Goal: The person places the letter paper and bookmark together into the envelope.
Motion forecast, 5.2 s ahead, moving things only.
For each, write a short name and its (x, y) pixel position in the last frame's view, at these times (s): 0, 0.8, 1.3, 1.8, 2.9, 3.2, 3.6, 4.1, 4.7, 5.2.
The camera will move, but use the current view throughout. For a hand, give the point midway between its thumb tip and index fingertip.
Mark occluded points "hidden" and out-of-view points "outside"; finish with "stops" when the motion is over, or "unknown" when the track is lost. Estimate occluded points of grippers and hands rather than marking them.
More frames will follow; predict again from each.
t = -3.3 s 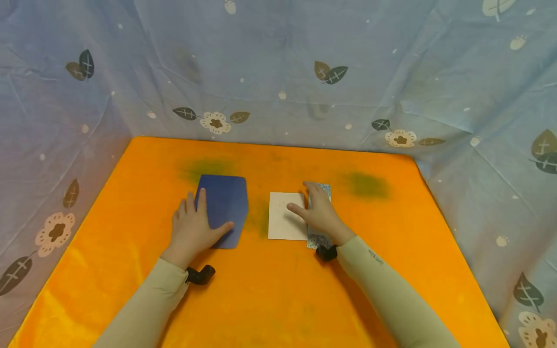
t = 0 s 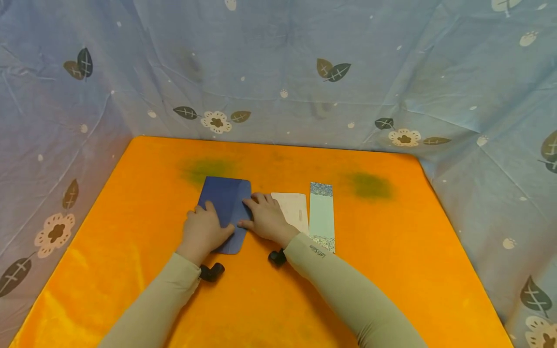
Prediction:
folded white letter paper: (292, 212) (292, 212) (292, 212) (292, 212) (292, 212) (287, 217) (287, 218) (287, 218) (287, 211) (280, 208)

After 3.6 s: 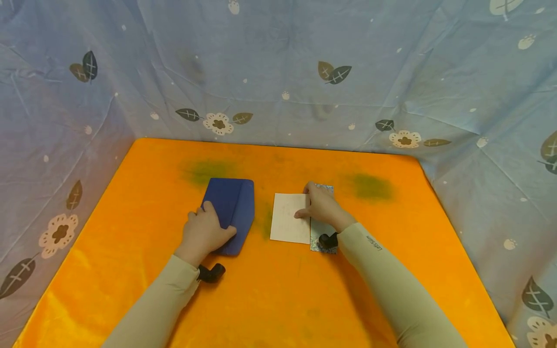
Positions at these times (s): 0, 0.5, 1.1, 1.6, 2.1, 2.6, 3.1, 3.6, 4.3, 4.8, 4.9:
folded white letter paper: (291, 217) (291, 217) (293, 210) (286, 206) (276, 205) (262, 207) (258, 211) (256, 214) (252, 212) (245, 214) (244, 214)
right hand: (301, 204) (304, 200) (310, 188) (305, 185) (297, 184) (281, 187) (273, 198) (274, 202) (269, 191) (258, 190) (259, 191)

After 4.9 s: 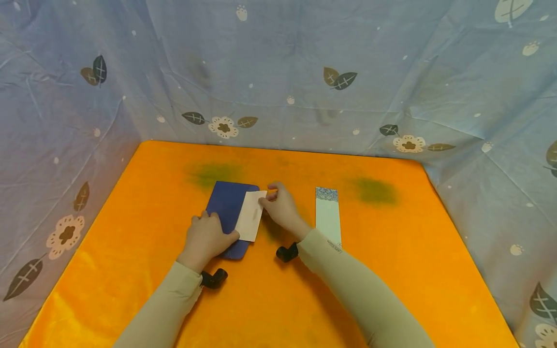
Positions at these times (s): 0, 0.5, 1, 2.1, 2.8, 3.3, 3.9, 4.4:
right hand: (264, 194) (260, 205) (251, 212) (243, 211) (303, 192) (330, 199) (335, 202) (335, 204)

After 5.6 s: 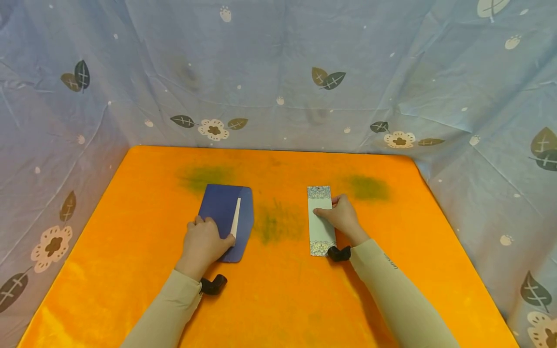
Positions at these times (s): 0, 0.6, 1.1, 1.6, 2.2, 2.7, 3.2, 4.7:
pale green bookmark with patterned ends: (321, 221) (321, 220) (299, 211) (268, 211) (248, 219) (243, 224) (241, 225) (233, 224)
right hand: (325, 208) (329, 201) (309, 194) (281, 197) (262, 207) (257, 212) (252, 213) (237, 220)

